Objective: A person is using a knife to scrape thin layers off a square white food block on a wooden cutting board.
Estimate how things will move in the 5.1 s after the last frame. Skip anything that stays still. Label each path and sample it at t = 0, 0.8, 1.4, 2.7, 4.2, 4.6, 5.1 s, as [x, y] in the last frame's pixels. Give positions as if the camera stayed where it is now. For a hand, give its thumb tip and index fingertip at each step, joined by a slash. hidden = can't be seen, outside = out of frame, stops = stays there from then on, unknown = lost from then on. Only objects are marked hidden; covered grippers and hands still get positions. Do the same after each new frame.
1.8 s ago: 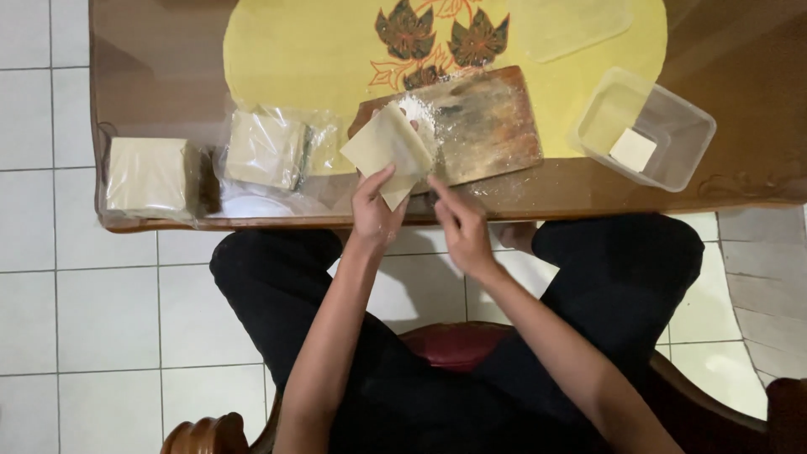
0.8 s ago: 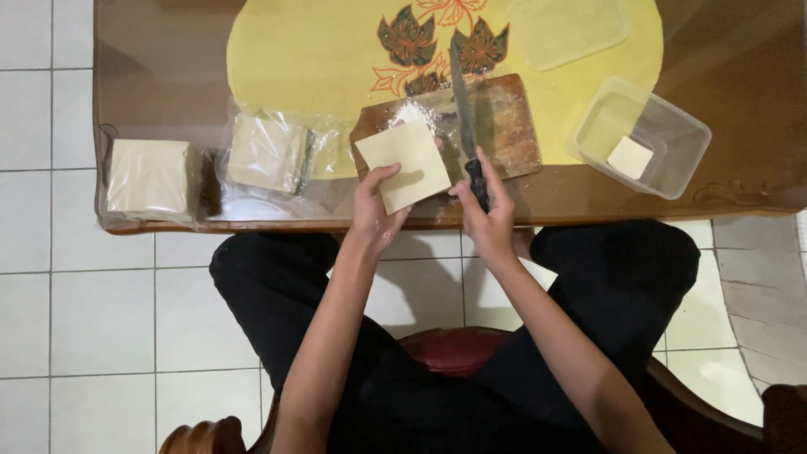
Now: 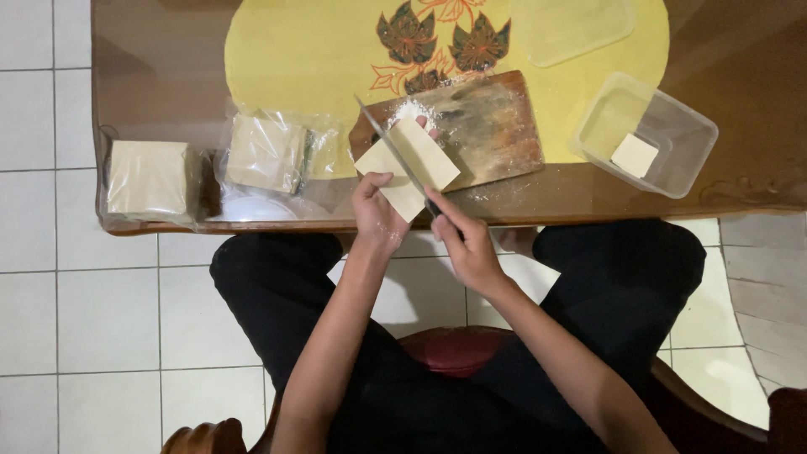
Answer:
black-handled kitchen knife: [406, 169] [407, 176] [398, 177] [398, 176] [411, 174] [442, 132] [452, 58]
pale square dough sheets: [406, 168] [397, 167] [403, 165] [383, 163] [384, 161] [403, 164] [434, 158]
left hand: [393, 166]/[405, 138] [387, 166]/[400, 138] [396, 181]/[403, 154] [381, 166]/[388, 130] [380, 171]/[376, 132] [403, 164]/[394, 142] [357, 152]/[433, 135]
right hand: [440, 220]/[428, 190] [445, 223]/[430, 197] [445, 222]/[427, 198] [431, 223]/[416, 197] [440, 221]/[429, 194] [443, 188]/[459, 151] [458, 134]/[459, 55]

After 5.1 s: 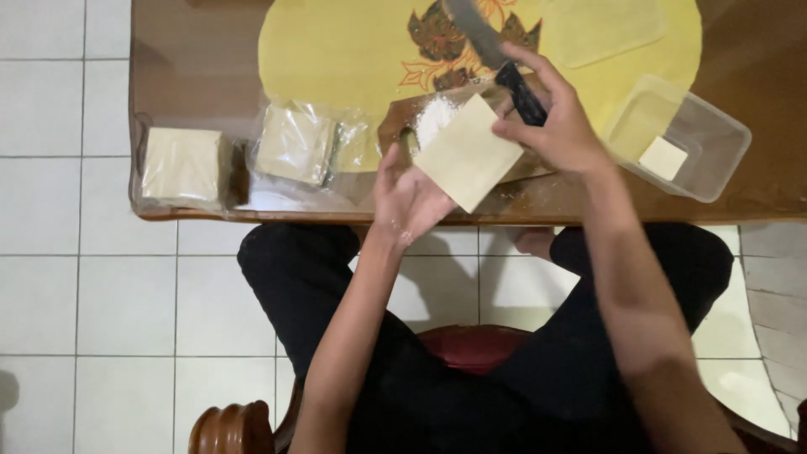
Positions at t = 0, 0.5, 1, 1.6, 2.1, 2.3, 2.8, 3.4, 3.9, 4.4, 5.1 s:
black-handled kitchen knife: [493, 54] [466, 75] [442, 162] [443, 163] [431, 168] [454, 158] [431, 169] [444, 165] [444, 169] [472, 147] [488, 153]
pale square dough sheets: [468, 153] [460, 186] [417, 156] [417, 159] [413, 158] [416, 158] [414, 158] [416, 160] [412, 162] [408, 159] [369, 147]
left hand: [393, 144]/[466, 130] [460, 180]/[494, 165] [423, 171]/[426, 150] [427, 170]/[425, 144] [411, 189]/[418, 164] [423, 171]/[425, 143] [420, 169]/[429, 142] [425, 171]/[424, 148] [425, 162]/[418, 128] [416, 162]/[404, 110] [366, 136]/[356, 120]
right hand: [493, 130]/[501, 50] [476, 116]/[474, 67] [470, 209]/[458, 181] [466, 209]/[457, 182] [457, 222]/[449, 193] [474, 200]/[466, 173] [456, 218]/[445, 189] [462, 209]/[452, 179] [466, 215]/[456, 184] [494, 194]/[488, 164] [501, 201]/[501, 170]

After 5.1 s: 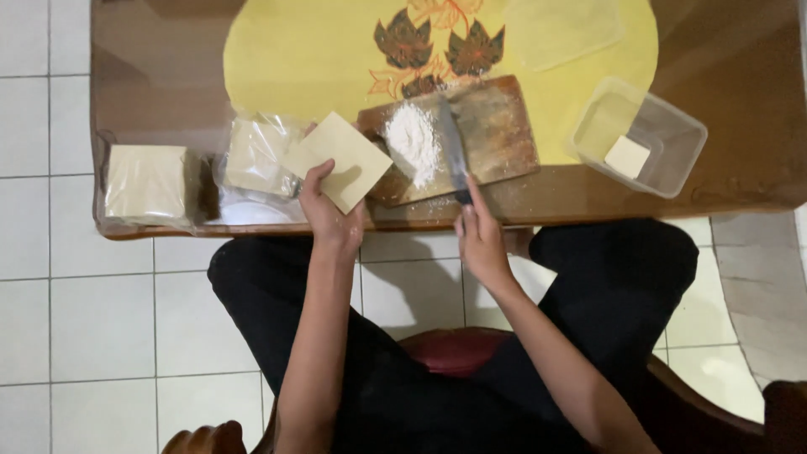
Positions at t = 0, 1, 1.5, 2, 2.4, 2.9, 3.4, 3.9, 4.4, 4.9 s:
black-handled kitchen knife: [456, 161] [480, 173] [456, 191] [550, 142] [554, 136] [543, 131] [542, 132] [504, 138] [490, 148] [484, 149]
pale square dough sheets: [337, 161] [350, 167] [355, 168] [459, 144] [490, 140] [478, 135] stops
left hand: [329, 152]/[321, 136] [351, 146]/[339, 130] [359, 151]/[339, 132] [475, 148]/[423, 115] [481, 150]/[480, 84] [569, 272]/[576, 273] [590, 331]/[602, 331] [470, 184]/[479, 155] [459, 180]/[478, 150] [468, 167]/[469, 140]
right hand: [472, 208]/[470, 177] [497, 220]/[493, 185] [480, 237]/[473, 206] [558, 187]/[563, 154] [561, 183]/[564, 150] [549, 173]/[553, 146] [551, 173]/[556, 145] [521, 184]/[518, 150] [509, 198]/[501, 165] [497, 204]/[489, 167]

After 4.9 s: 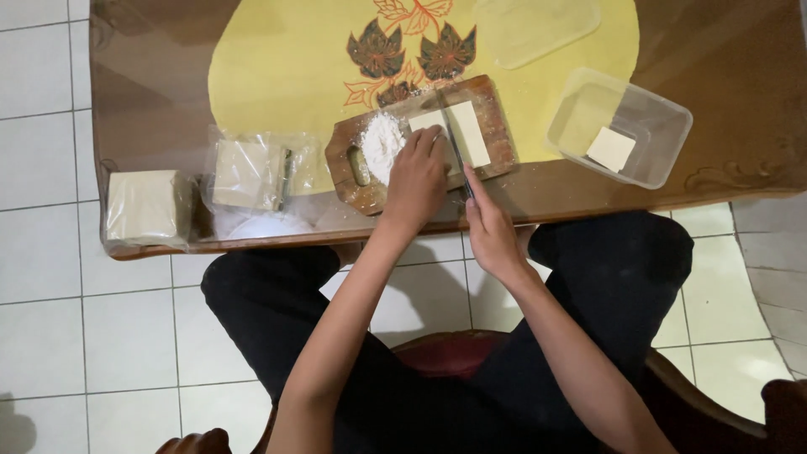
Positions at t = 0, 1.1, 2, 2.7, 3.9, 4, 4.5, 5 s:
black-handled kitchen knife: [456, 149] [452, 151] [454, 166] [450, 159] [458, 179] [467, 185] [495, 153] [489, 154]
left hand: [446, 167]/[444, 140] [439, 170]/[442, 144] [441, 175]/[442, 140] [442, 180]/[442, 142] [442, 173]/[442, 137] [443, 173]/[441, 137] [404, 133]/[429, 116] [439, 116]/[487, 79]
right hand: [473, 203]/[464, 166] [469, 205]/[460, 167] [472, 219]/[465, 183] [465, 212]/[457, 174] [477, 236]/[470, 199] [486, 246]/[480, 210] [505, 201]/[508, 168] [504, 202]/[505, 168]

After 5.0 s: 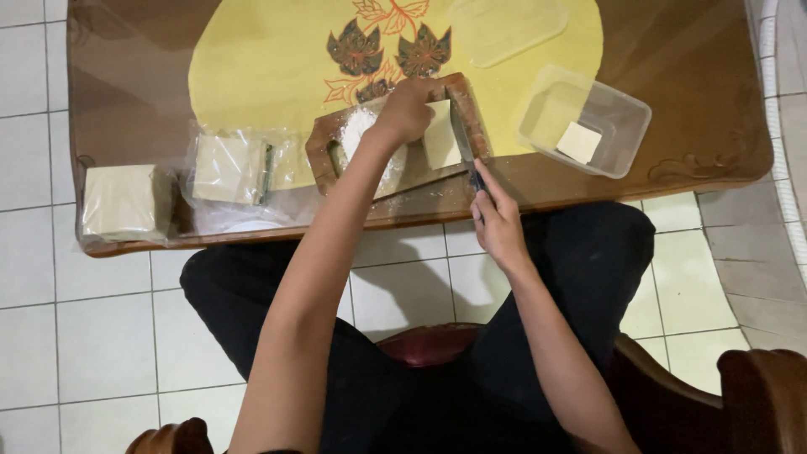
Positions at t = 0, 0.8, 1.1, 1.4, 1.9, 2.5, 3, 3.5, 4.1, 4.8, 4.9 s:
black-handled kitchen knife: [465, 146] [475, 143] [471, 154] [470, 149] [471, 153] [469, 152] [473, 154] [439, 166] stops
pale square dough sheets: [440, 135] [440, 143] [435, 152] stops
left hand: [417, 110]/[462, 74] [416, 123]/[421, 108] [425, 162]/[411, 137] [433, 172]/[408, 141] [434, 170]/[406, 135] [432, 168]/[406, 138] [435, 178]/[425, 157] [426, 185]/[426, 154] [428, 192]/[429, 156] stops
right hand: [480, 192]/[480, 159] [484, 190]/[488, 157] [483, 208]/[479, 175] [481, 202]/[480, 169] [483, 197]/[481, 167] [482, 198]/[479, 166] [482, 197]/[482, 165] [451, 221]/[449, 187] [444, 226]/[444, 190] stops

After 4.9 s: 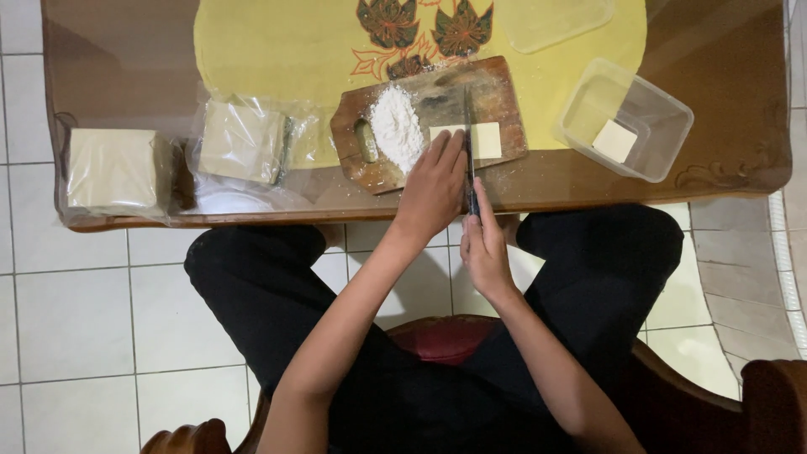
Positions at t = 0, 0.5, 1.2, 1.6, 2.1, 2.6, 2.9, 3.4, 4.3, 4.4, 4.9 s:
black-handled kitchen knife: [470, 158] [470, 158] [467, 145] [467, 147] [470, 166] [510, 167] [509, 165] [507, 162] stops
pale square dough sheets: [467, 141] [465, 142] [465, 141] [465, 140] [466, 142] [472, 142] [477, 142] [488, 138] [488, 144] [493, 146] [496, 147]
left hand: [455, 183]/[462, 152] [454, 179]/[462, 153] [454, 181]/[462, 152] [455, 184]/[462, 151] [456, 184]/[463, 151] [445, 163]/[448, 125] [440, 164]/[452, 132] [482, 156]/[488, 114] [490, 151]/[504, 128] [492, 152]/[506, 131] [494, 153]/[510, 138]
right hand: [477, 221]/[478, 183] [479, 217]/[480, 180] [476, 202]/[477, 165] [476, 203]/[477, 167] [477, 224]/[480, 187] [514, 220]/[519, 186] [510, 220]/[516, 186] [509, 216]/[515, 182] stops

